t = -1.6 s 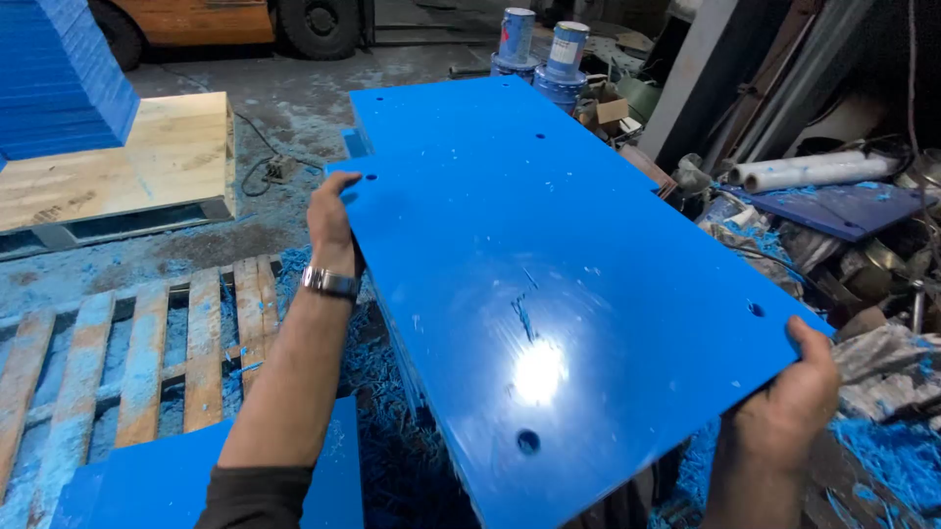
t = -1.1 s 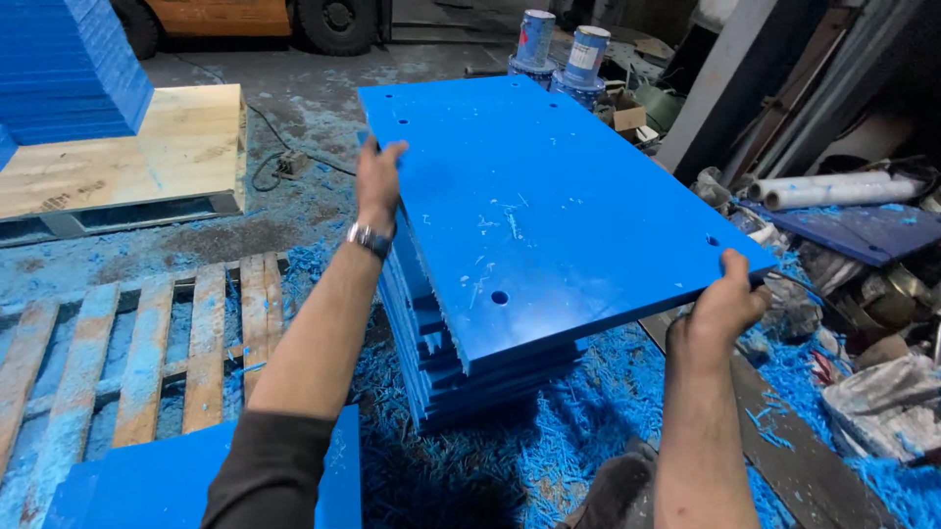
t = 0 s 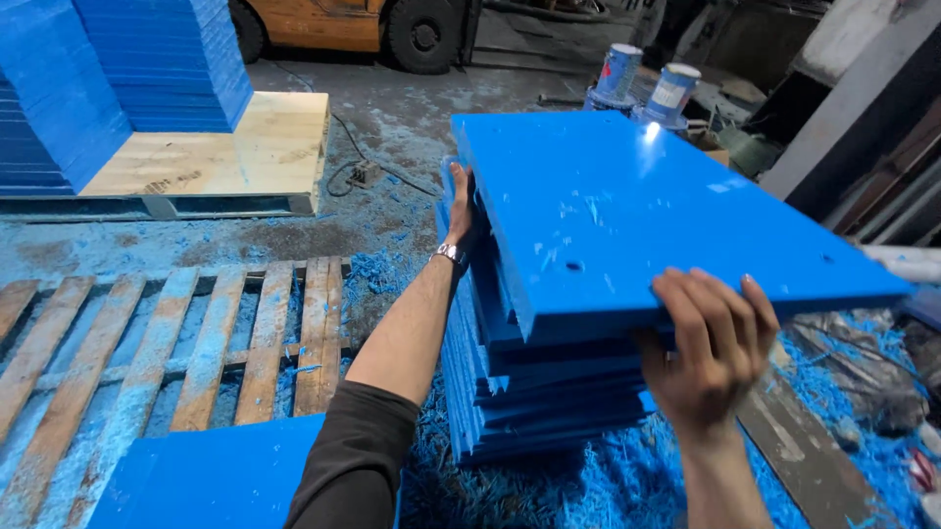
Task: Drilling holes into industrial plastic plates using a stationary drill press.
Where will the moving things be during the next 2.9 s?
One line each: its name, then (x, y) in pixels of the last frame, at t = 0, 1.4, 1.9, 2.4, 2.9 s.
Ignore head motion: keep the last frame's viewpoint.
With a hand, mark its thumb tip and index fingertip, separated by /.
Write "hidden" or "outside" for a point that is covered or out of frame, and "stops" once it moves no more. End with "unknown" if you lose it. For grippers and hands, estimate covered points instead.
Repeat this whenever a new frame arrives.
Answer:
blue plastic plate with corner holes: (625, 206) (601, 220) (608, 211) (598, 192) (609, 172)
left hand: (454, 170)/(475, 161) (468, 238)/(452, 205) (524, 336)/(467, 244) (533, 307)/(480, 239) (451, 359)/(439, 310)
right hand: (636, 294)/(657, 285) (798, 279)/(794, 279) (801, 290)/(797, 283) (781, 258)/(779, 261) (741, 344)/(773, 340)

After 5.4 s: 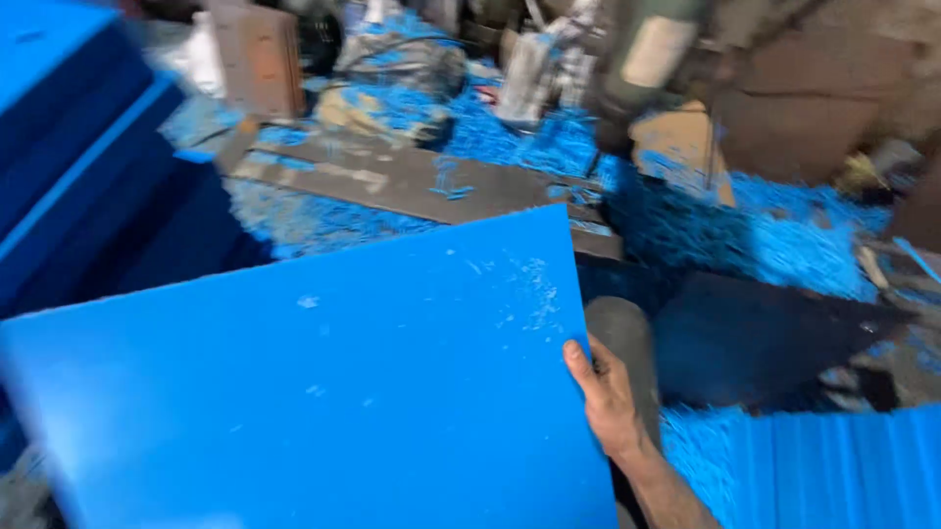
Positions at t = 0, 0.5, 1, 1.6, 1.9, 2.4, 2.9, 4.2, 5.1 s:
plain blue plastic plate: (324, 389) (488, 363) (532, 334) (538, 299) stops
right hand: (570, 355)/(557, 346) (636, 356)/(654, 374) (661, 176)/(678, 174) (658, 240)/(666, 227) (642, 230)/(653, 221) (624, 231)/(642, 230) (615, 229)/(642, 238) (610, 200)/(618, 182) (607, 211)/(616, 196)

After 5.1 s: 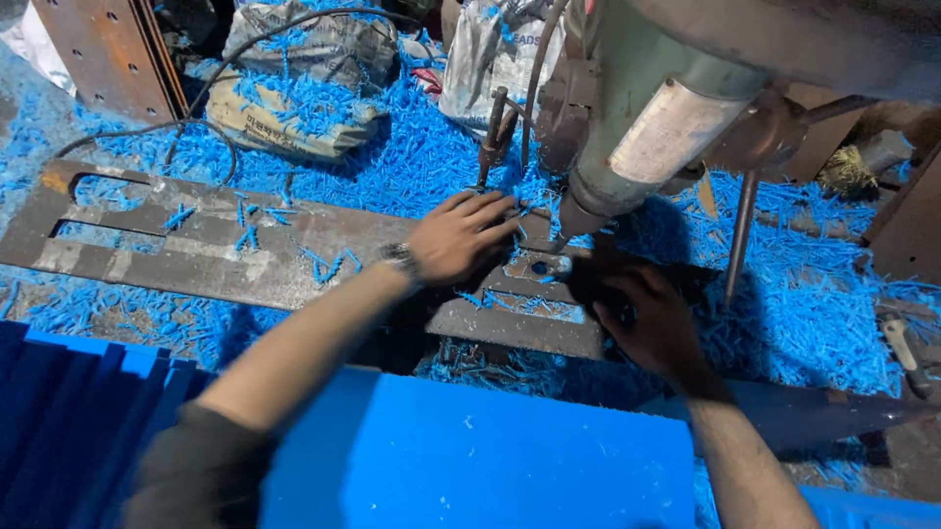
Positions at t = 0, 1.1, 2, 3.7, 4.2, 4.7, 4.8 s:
plain blue plastic plate: (478, 458) (478, 458) (457, 521) outside hidden hidden hidden
steel template plate with four holes: (787, 416) (787, 416) (736, 438) outside outside outside outside
left hand: (498, 245)/(518, 220) (327, 270)/(329, 242) (500, 481)/(493, 418) outside outside outside outside
right hand: (597, 311)/(609, 283) (559, 338)/(568, 300) (829, 406)/(791, 416) unknown

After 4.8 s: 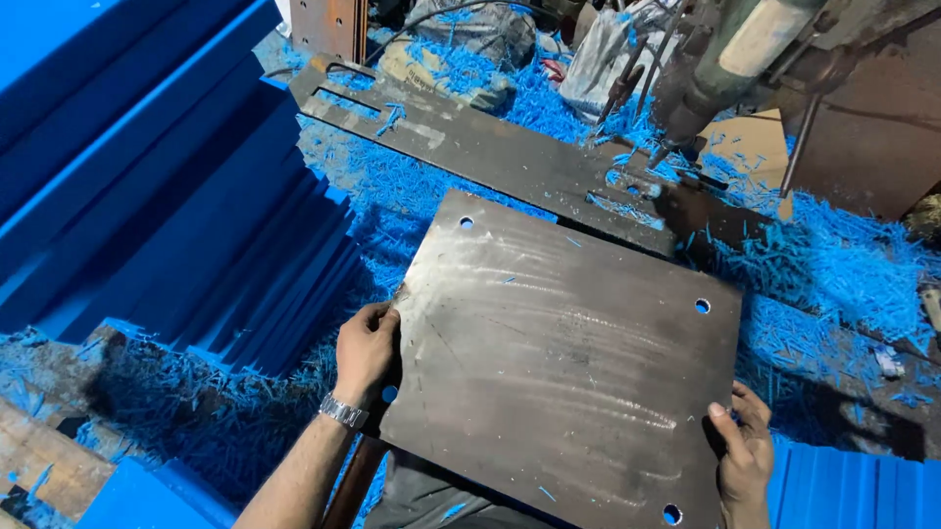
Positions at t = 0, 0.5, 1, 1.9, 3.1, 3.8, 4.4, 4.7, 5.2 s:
steel template plate with four holes: (562, 370) (553, 361) (557, 365) (538, 373) (558, 342) (538, 320) (557, 261) (566, 257) (566, 266)
left hand: (393, 314)/(387, 309) (385, 313)/(374, 308) (389, 323)/(380, 314) (399, 298)/(386, 297) (414, 313)/(394, 296) (398, 295)/(382, 324) (428, 248)/(406, 274) (488, 229)/(454, 195) (642, 205)/(613, 154)
right hand: (719, 413)/(716, 402) (718, 411)/(703, 386) (742, 432)/(718, 398) (752, 474)/(747, 459) (696, 421)/(719, 382) (702, 384)/(686, 401) (712, 298)/(697, 318) (706, 302)/(696, 321) outside

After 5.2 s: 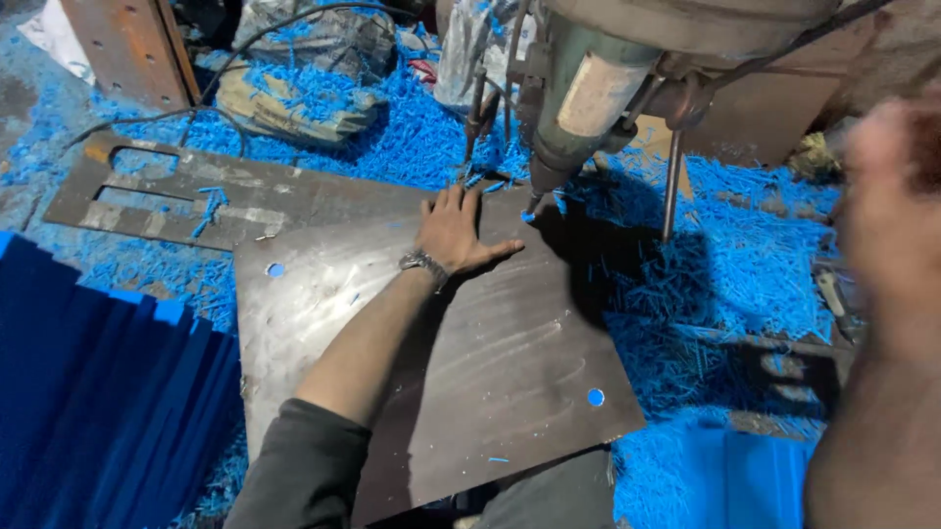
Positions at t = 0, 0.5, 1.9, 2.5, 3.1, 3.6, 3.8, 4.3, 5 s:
drill press feed handle: (675, 150) (673, 139) (702, 151) (693, 149) (694, 148) (689, 144) (686, 145) (678, 149) (672, 153)
right hand: (854, 142)/(871, 132) (828, 187)/(844, 146) (694, 215)/(694, 155) (680, 212)/(693, 161) (667, 204)/(680, 165) (661, 201)/(678, 164) (655, 198)/(669, 166) (648, 222)/(642, 224) (626, 236)/(647, 247)

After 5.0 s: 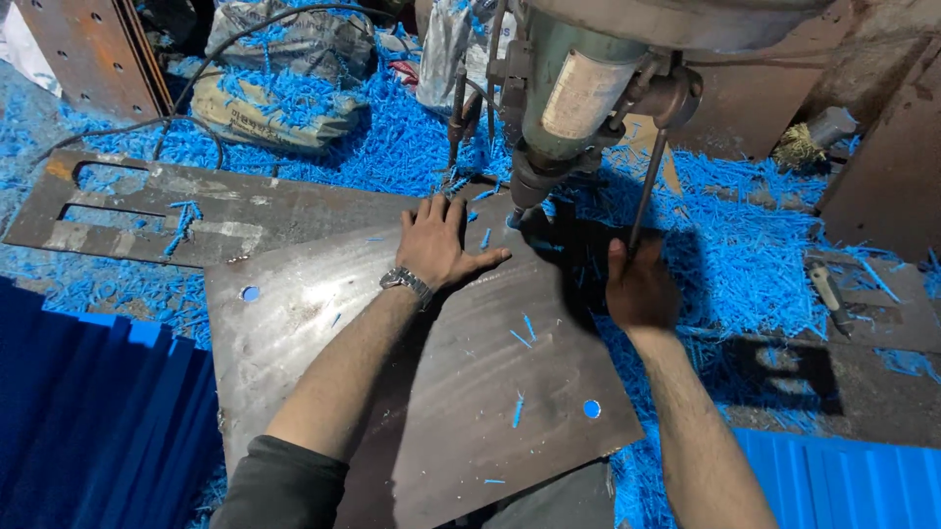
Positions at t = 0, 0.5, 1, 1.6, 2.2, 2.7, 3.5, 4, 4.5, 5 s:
steel template plate with four holes: (423, 364) (421, 363) (425, 370) (425, 365) (429, 362) (429, 353) (429, 348) (435, 348) (430, 357) (427, 391)
drill press feed handle: (657, 154) (655, 150) (653, 151) (651, 141) (652, 129) (663, 129) (657, 140) (663, 146) (670, 159) (675, 167)
left hand: (506, 253)/(460, 201) (508, 257)/(462, 201) (508, 259)/(462, 200) (506, 258)/(461, 200) (505, 254)/(460, 198) (508, 255)/(463, 200) (507, 259)/(462, 202) (509, 262)/(464, 207) (509, 258)/(460, 204) (505, 282)/(457, 224)
right hand: (614, 243)/(637, 252) (607, 230)/(639, 236) (603, 215)/(639, 219) (598, 187)/(628, 197) (606, 157)/(620, 177) (615, 162)/(629, 162) (652, 110)/(644, 121) (669, 106)/(652, 101) (622, 253)/(645, 256) (740, 274)/(687, 298)

